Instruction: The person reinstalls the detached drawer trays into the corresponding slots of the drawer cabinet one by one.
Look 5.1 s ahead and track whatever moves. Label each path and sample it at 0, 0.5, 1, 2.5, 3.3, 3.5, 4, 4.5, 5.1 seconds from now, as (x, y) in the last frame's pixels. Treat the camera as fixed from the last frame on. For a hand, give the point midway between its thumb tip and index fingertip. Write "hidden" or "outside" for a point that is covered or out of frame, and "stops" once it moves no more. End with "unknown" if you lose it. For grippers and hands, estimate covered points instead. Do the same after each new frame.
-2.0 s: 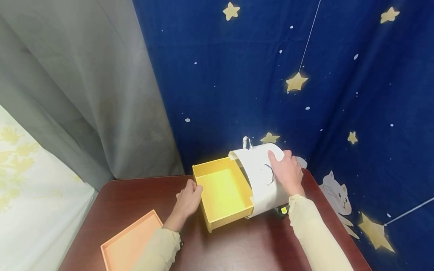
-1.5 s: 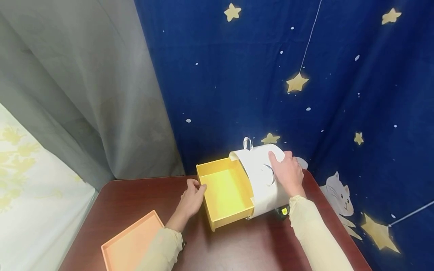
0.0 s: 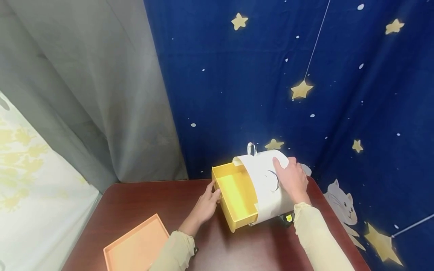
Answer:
yellow drawer tray: (236, 195) (237, 196) (239, 195) (245, 193) stops
left hand: (213, 185) (216, 189) (222, 193) (235, 191) (232, 187) (225, 187) (197, 190) (167, 206) (123, 230)

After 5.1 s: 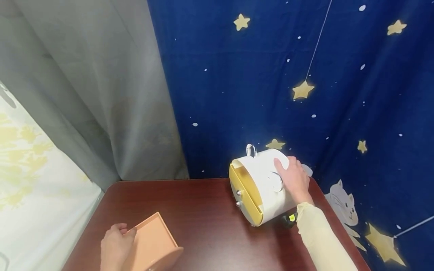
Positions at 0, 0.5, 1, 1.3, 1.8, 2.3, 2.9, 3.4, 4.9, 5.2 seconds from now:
orange drawer tray: (148, 245) (148, 245) (145, 245) (146, 244) (154, 241) (160, 238) (163, 236) (167, 232) stops
left hand: (125, 228) (115, 245) (102, 253) (103, 254) (119, 242) (122, 237) (128, 233) (132, 227) (154, 254) (158, 251)

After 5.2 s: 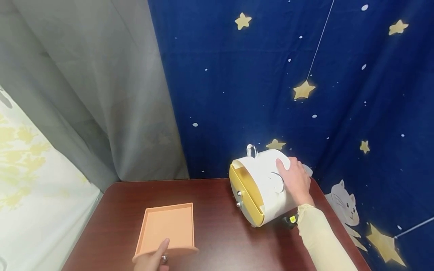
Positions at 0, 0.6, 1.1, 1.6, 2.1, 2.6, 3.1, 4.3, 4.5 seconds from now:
orange drawer tray: (167, 231) (167, 228) (162, 217) (168, 204) (187, 197) (198, 196) (215, 194) (228, 196) (228, 194)
left hand: (158, 252) (156, 248) (147, 236) (148, 220) (162, 210) (170, 207) (186, 201) (198, 197) (199, 196)

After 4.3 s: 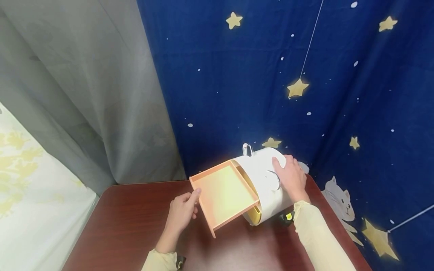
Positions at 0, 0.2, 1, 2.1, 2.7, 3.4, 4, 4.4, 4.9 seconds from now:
orange drawer tray: (224, 196) (224, 194) (227, 196) (230, 195) (233, 194) (235, 192) (237, 191) stops
left hand: (195, 198) (196, 197) (199, 198) (208, 200) (217, 200) (220, 194) (225, 193) (228, 191) (233, 193)

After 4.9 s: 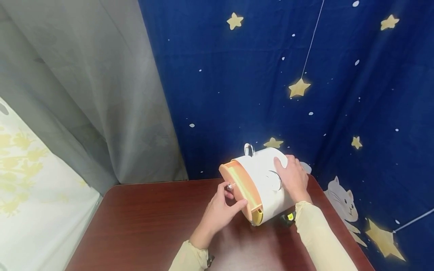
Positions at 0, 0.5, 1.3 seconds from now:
left hand: (234, 192) (238, 190) (243, 187)

